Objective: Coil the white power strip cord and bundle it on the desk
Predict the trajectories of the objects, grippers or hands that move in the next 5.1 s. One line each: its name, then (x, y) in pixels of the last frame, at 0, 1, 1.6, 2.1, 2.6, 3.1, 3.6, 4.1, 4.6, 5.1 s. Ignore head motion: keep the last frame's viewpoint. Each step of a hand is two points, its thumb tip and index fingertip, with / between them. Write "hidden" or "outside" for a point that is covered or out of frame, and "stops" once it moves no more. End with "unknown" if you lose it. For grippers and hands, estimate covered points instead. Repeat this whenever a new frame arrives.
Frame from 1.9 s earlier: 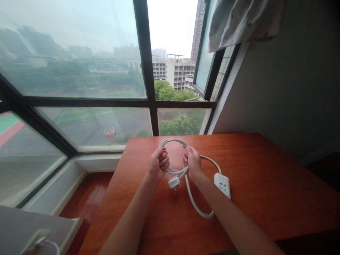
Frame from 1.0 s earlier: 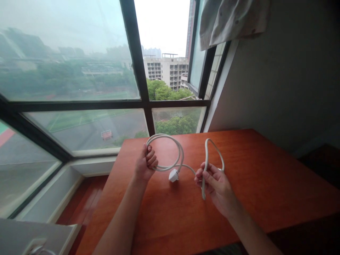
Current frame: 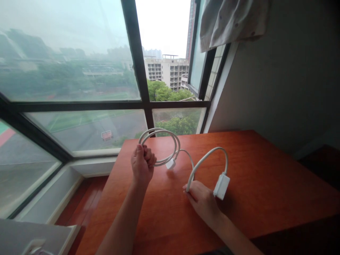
white power strip with cord: (182, 157) (175, 155) (171, 147) (163, 150) (168, 143) (173, 153) (173, 153) (175, 156) (181, 162) (182, 163)
left hand: (140, 144)/(146, 152) (144, 153)/(144, 158) (126, 139)/(137, 147) (114, 138)/(125, 145) (138, 138)/(140, 145) (155, 146)/(153, 144) (150, 141)/(147, 150) (153, 142)/(149, 150) (157, 141)/(157, 150) (171, 145)/(173, 148)
right hand: (186, 191)/(182, 193) (196, 164)/(199, 174) (171, 140)/(164, 138) (158, 142)/(164, 148) (167, 130)/(168, 132) (170, 140)/(172, 139) (169, 143)/(178, 142) (172, 147)/(171, 143) (168, 146)/(174, 145) (172, 147)/(175, 146)

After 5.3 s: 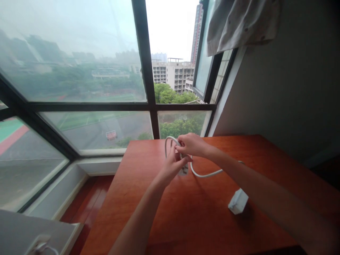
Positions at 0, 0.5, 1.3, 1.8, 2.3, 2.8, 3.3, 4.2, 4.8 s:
white power strip with cord: (190, 164) (195, 162) (188, 152) (187, 148) (183, 151) (185, 152) (185, 157) (175, 159) (180, 166)
left hand: (191, 156)/(187, 148) (181, 154)/(178, 159) (156, 145)/(156, 151) (155, 144)/(158, 150) (158, 145)/(160, 151) (161, 145)/(162, 151) (167, 147)/(168, 153) (158, 146)/(157, 152) (169, 152)/(168, 157)
right hand: (177, 148)/(182, 149) (190, 144)/(188, 142) (192, 143)/(189, 141) (190, 125)/(189, 125) (229, 146)/(225, 142) (241, 167)/(236, 167) (202, 183)/(205, 189) (165, 202)/(161, 206) (193, 145)/(190, 142)

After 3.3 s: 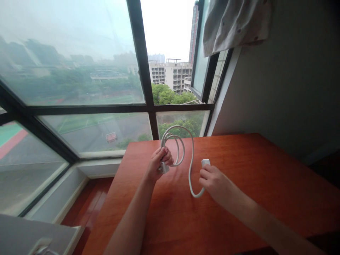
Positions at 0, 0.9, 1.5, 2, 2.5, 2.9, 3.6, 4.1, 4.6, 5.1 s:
white power strip with cord: (183, 157) (174, 159) (179, 166) (182, 168) (185, 171) (188, 173) (187, 174) (188, 173) stops
left hand: (166, 148)/(166, 154) (156, 147)/(156, 153) (167, 153)/(167, 158) (174, 158)/(175, 162) (170, 150)/(177, 159) (178, 158)/(181, 160) (175, 149)/(169, 158) (178, 151)/(177, 156) (179, 153)/(179, 154) (182, 154)/(181, 157)
right hand: (201, 183)/(204, 188) (165, 202)/(161, 206) (191, 145)/(188, 142) (192, 141)/(188, 134) (191, 139)/(191, 141) (192, 143)/(190, 144) (200, 154)/(197, 150) (204, 150)/(202, 152) stops

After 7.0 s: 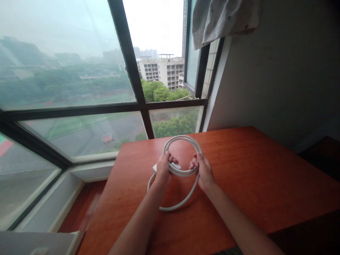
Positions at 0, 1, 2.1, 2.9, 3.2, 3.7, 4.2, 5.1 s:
left hand: (172, 151)/(170, 155) (183, 161)/(178, 156) (184, 158)/(182, 159) (184, 158)/(183, 162) (184, 158)/(184, 163) (184, 161)/(185, 163) (177, 153)/(175, 150) (168, 147)/(169, 153)
right hand: (199, 153)/(196, 157) (202, 153)/(201, 158) (203, 153)/(201, 159) (203, 153)/(201, 157) (205, 153)/(202, 157) (207, 152)/(203, 158) (205, 153)/(202, 158) (204, 155)/(198, 155)

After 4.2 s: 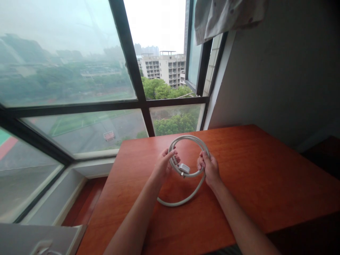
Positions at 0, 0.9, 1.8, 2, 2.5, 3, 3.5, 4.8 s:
white power strip with cord: (184, 169) (184, 168) (184, 158) (187, 159) (186, 172) (184, 166) (184, 167) (185, 169)
left hand: (176, 152)/(175, 148) (167, 145)/(169, 151) (173, 151)/(174, 157) (177, 152)/(173, 152) (179, 156)/(176, 158) (173, 150)/(168, 154) (178, 154)/(174, 154) (176, 157)/(175, 154)
right hand: (205, 152)/(202, 157) (204, 154)/(198, 153) (196, 157)/(197, 157) (197, 158)/(198, 158) (195, 168)/(191, 161) (193, 159)/(194, 151) (197, 161)/(193, 154) (194, 162)/(194, 163)

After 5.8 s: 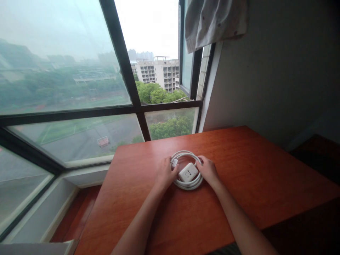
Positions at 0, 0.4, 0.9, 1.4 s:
white power strip with cord: (187, 171) (199, 163) (206, 161) (213, 153)
left hand: (177, 165)/(173, 159) (189, 172)/(187, 160) (199, 173)/(196, 162) (204, 170)/(205, 159)
right hand: (197, 162)/(195, 159) (207, 150)/(210, 151) (221, 159)/(221, 161) (230, 152)/(230, 147)

